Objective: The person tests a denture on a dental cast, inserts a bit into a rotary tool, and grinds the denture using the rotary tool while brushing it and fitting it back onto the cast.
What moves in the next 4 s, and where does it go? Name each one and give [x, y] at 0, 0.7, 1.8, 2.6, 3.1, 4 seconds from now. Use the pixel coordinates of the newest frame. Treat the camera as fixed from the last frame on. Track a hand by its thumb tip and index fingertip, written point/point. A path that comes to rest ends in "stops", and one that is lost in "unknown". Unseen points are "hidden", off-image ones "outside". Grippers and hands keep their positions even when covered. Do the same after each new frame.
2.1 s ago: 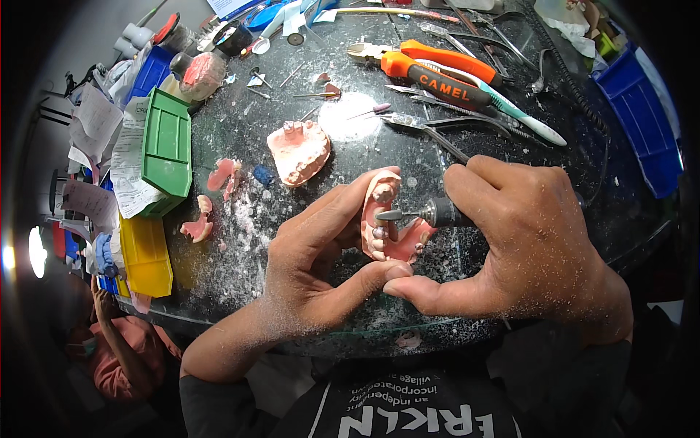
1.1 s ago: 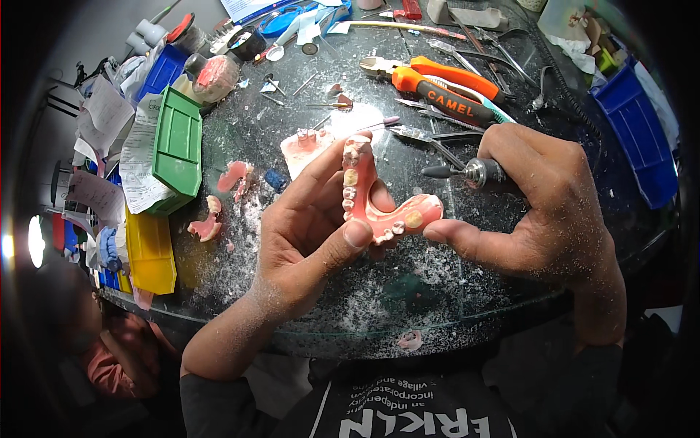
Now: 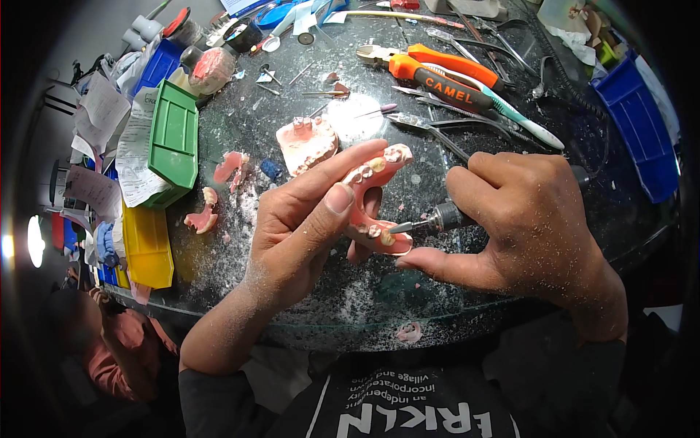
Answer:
U-shaped pink denture with teeth: [363, 203] [363, 202] [344, 151] [344, 161] [359, 166] [409, 207]
black rotary tool: [451, 216] [450, 215] outside outside stops
teal and white toothbrush: [503, 107] [503, 107] [503, 107] [513, 98] [481, 108] [532, 120]
left hand: [336, 186]/[370, 148] [339, 190]/[367, 139] [327, 159]/[338, 104] [361, 188]/[345, 108] [343, 182]/[369, 114] [415, 246]/[442, 161]
right hand: [419, 264]/[486, 214] [421, 259]/[482, 213] outside [532, 135]/[529, 108] [513, 152]/[509, 122] [508, 165]/[497, 91]

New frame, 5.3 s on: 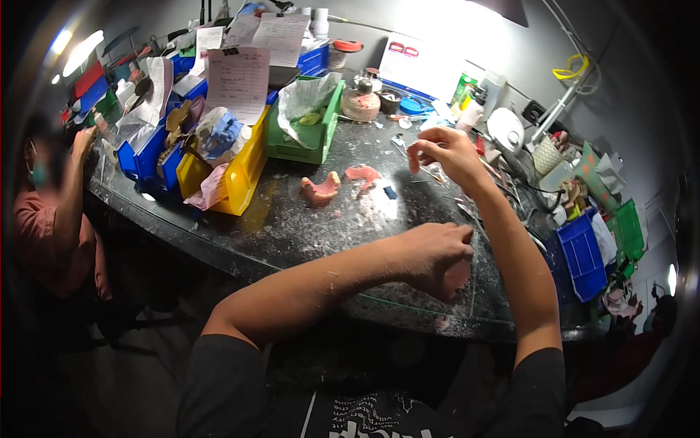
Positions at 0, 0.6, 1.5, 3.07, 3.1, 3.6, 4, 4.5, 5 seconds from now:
U-shaped pink denture with teeth: [416, 155] [362, 131] stops
pale pink dental cast: [456, 276] [455, 264] [466, 240] [462, 224] [462, 224] [459, 224] [457, 229] [456, 236] [450, 231]
pink partial denture plate with clasps: [363, 175] [380, 166] [473, 235] [467, 223] [467, 223] [466, 222] [465, 225] [484, 222] [503, 213]
left hand: [446, 287]/[461, 259] [446, 283]/[447, 263] [463, 269]/[467, 218] [459, 240]/[462, 201] [460, 240]/[463, 200] [460, 230]/[461, 201] [459, 232]/[457, 206] [457, 260]/[461, 209] [455, 248]/[455, 205]
right hand: [422, 143]/[418, 144] [394, 163]/[398, 156] [473, 241]/[478, 221] [466, 244]/[480, 221] [466, 244]/[480, 223] [463, 245]/[480, 223] [461, 249]/[477, 218] [490, 230]/[494, 220] [506, 214]/[505, 208]

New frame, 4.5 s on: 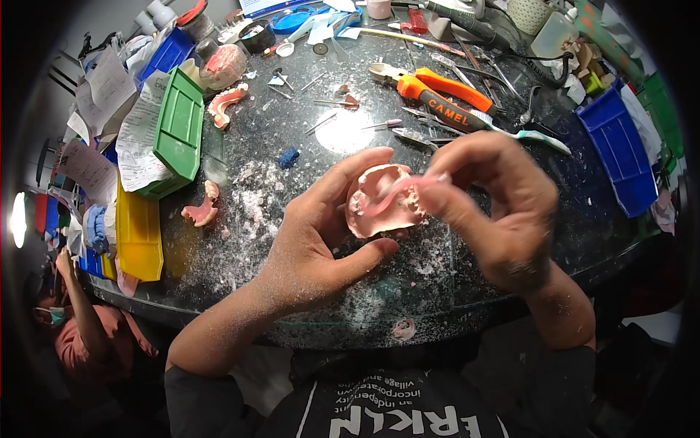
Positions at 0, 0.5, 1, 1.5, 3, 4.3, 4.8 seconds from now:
black rotary tool: [466, 22] [466, 22] [466, 22] [466, 22] [519, 104] [457, 224] [474, 183]
pale pink dental cast: [385, 203] [375, 194] [338, 168] [302, 127] stops
pink partial denture plate with clasps: [402, 193] [443, 158] [396, 180] [380, 167] [379, 187] [405, 198] [415, 183]
left hand: [394, 249]/[383, 149] [386, 228]/[372, 143] [341, 179]/[340, 125] [355, 185]/[353, 135] [360, 184]/[362, 177] [375, 196]/[384, 189] [385, 186]/[389, 163]
right hand: [433, 189]/[439, 161] [462, 142]/[462, 126] [417, 177]/[414, 161] [404, 188]/[409, 164] [491, 91]/[497, 75] [426, 230]/[432, 193] [431, 171]/[435, 151]

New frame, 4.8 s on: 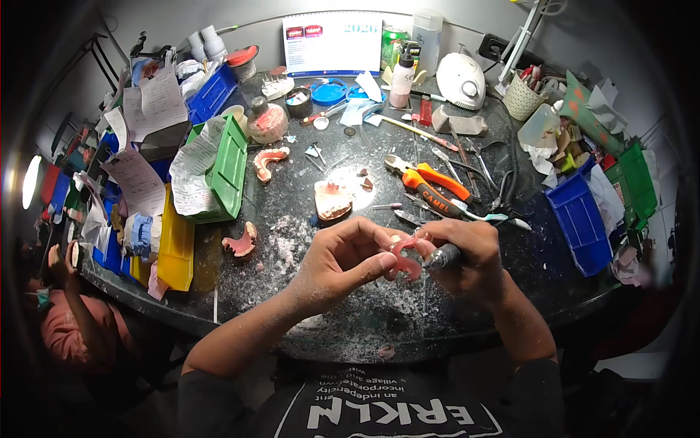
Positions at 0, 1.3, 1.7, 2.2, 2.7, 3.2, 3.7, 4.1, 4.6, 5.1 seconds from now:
black rotary tool: [443, 257] [453, 164] [403, 235] [401, 246] [399, 250] [396, 254] [401, 245] [402, 249] stops
pink partial denture plate with clasps: [406, 256] [363, 232] [377, 243] [379, 253] [381, 257] [384, 260] [380, 253] [381, 256] stops
left hand: [388, 257]/[392, 242] [350, 238]/[357, 195] [362, 251]/[371, 213] [365, 263]/[376, 227] [365, 265]/[378, 232] stops
right hand: [416, 249]/[421, 238] [426, 169]/[431, 154] [370, 271]/[406, 240] [365, 278]/[411, 255] [364, 281]/[400, 252] [368, 278]/[404, 255] [364, 276]/[413, 255] [370, 281]/[409, 253] stops

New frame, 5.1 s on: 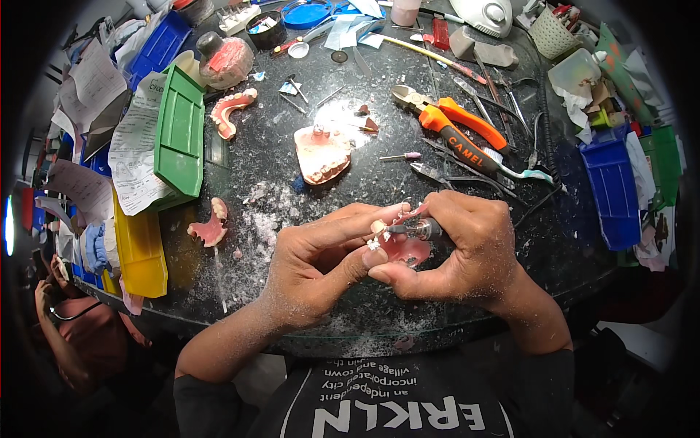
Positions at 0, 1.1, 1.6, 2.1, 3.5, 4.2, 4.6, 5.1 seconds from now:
black rotary tool: [429, 229] [426, 230] [423, 233] [425, 233] [424, 234] [450, 225] [473, 173] [439, 196]
pink partial denture plate with clasps: [404, 244] [403, 245] [405, 245] [401, 245] [398, 245] [386, 226] [353, 191] [374, 193]
left hand: [376, 256]/[397, 210] [376, 255]/[397, 212] [376, 256]/[397, 210] [378, 259]/[393, 210] [374, 255]/[395, 211] [364, 235]/[377, 187] [331, 207]/[343, 154] [362, 217]/[361, 154]
right hand: [384, 271]/[432, 227] [381, 270]/[430, 228] [374, 274]/[426, 231] [379, 270]/[434, 232] [378, 270]/[431, 236] [390, 264]/[448, 226] [438, 178]/[456, 156] [395, 229]/[437, 194]

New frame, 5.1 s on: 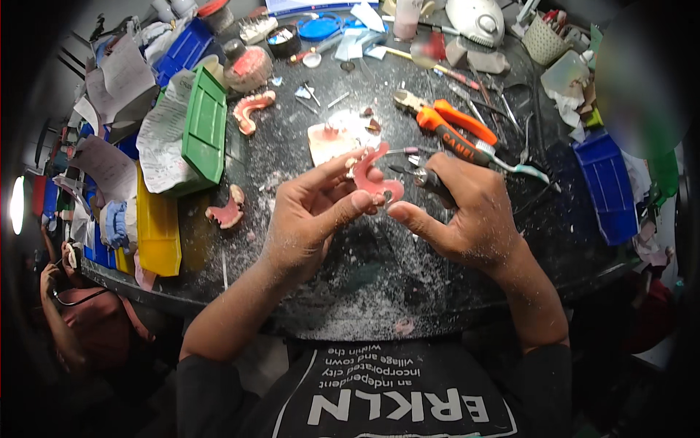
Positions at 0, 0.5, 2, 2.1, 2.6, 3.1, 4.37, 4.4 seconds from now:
black rotary tool: [433, 183] [427, 191] [423, 198] [424, 198] [422, 201] [402, 194] [457, 157] [456, 158]
pink partial denture plate with clasps: [375, 180] [388, 197] [389, 205] [390, 206] [391, 206] [364, 206] [411, 161] [409, 162]
left hand: [364, 199]/[364, 147] [376, 217]/[378, 163] [376, 224]/[386, 172] [376, 225]/[386, 172] [379, 222]/[390, 172] [352, 220]/[348, 168] outside outside
right hand: [394, 210]/[432, 183] [380, 234]/[433, 203] [387, 234]/[421, 201] [388, 235]/[422, 204] [387, 236]/[424, 210] [386, 216]/[406, 178] [432, 163]/[435, 140] [431, 161]/[435, 140]

